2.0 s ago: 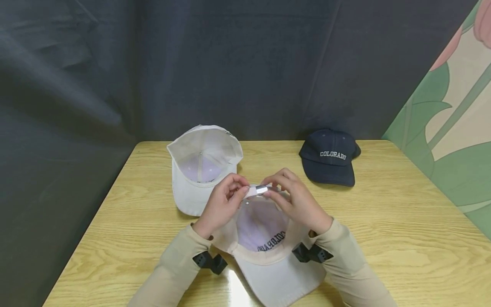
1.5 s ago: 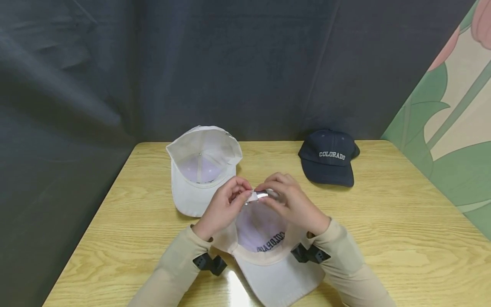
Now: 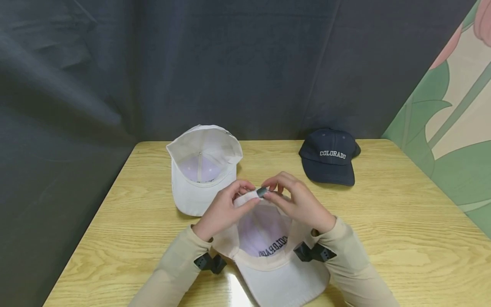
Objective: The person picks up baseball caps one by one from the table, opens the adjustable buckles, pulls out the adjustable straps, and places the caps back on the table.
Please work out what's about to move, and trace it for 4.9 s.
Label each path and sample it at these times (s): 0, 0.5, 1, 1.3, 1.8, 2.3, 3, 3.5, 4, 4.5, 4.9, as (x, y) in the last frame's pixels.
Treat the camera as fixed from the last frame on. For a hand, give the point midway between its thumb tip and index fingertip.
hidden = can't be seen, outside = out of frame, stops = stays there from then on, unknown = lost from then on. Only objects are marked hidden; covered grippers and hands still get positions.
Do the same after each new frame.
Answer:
left hand: (262, 195) (257, 189) (258, 190) (258, 192) (256, 196) (253, 192) (262, 204) (258, 204) (259, 206) (257, 203) (253, 201)
right hand: (269, 193) (264, 193) (263, 197) (266, 195) (267, 191) (266, 190) (271, 196) (263, 200) (264, 206) (269, 204) (274, 201)

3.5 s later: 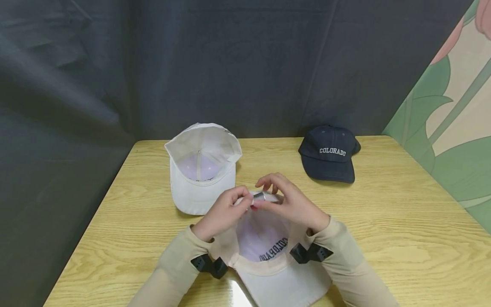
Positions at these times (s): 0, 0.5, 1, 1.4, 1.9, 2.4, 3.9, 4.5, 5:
right hand: (262, 198) (264, 205) (268, 202) (273, 199) (275, 202) (277, 204) (267, 202) (271, 196) (268, 198)

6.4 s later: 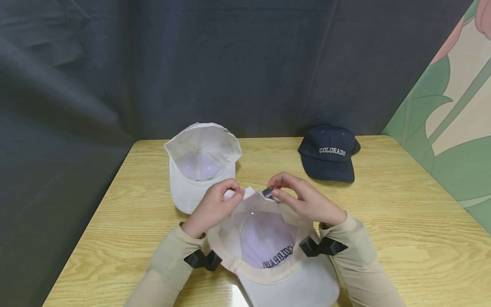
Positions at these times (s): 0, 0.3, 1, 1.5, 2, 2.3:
pale pink Colorado baseball cap: (273, 256) (273, 256) (274, 255) (273, 254) (271, 249) (276, 240)
left hand: (247, 196) (249, 192) (235, 175) (213, 163) (203, 159) (199, 158)
right hand: (276, 192) (273, 192) (285, 216) (292, 216) (294, 207) (297, 192)

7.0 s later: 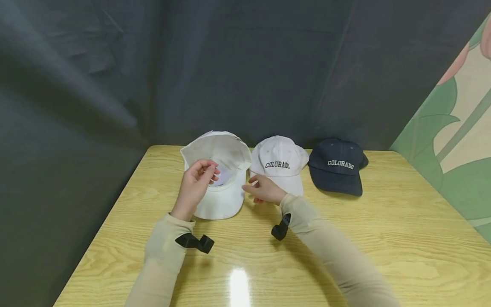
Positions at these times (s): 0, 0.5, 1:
white Colorado baseball cap: (217, 175) (214, 175) (227, 177)
right hand: (253, 185) (243, 191) (260, 185)

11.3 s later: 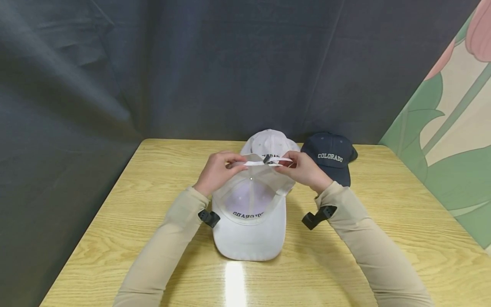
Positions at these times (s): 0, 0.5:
right hand: (284, 168) (273, 158)

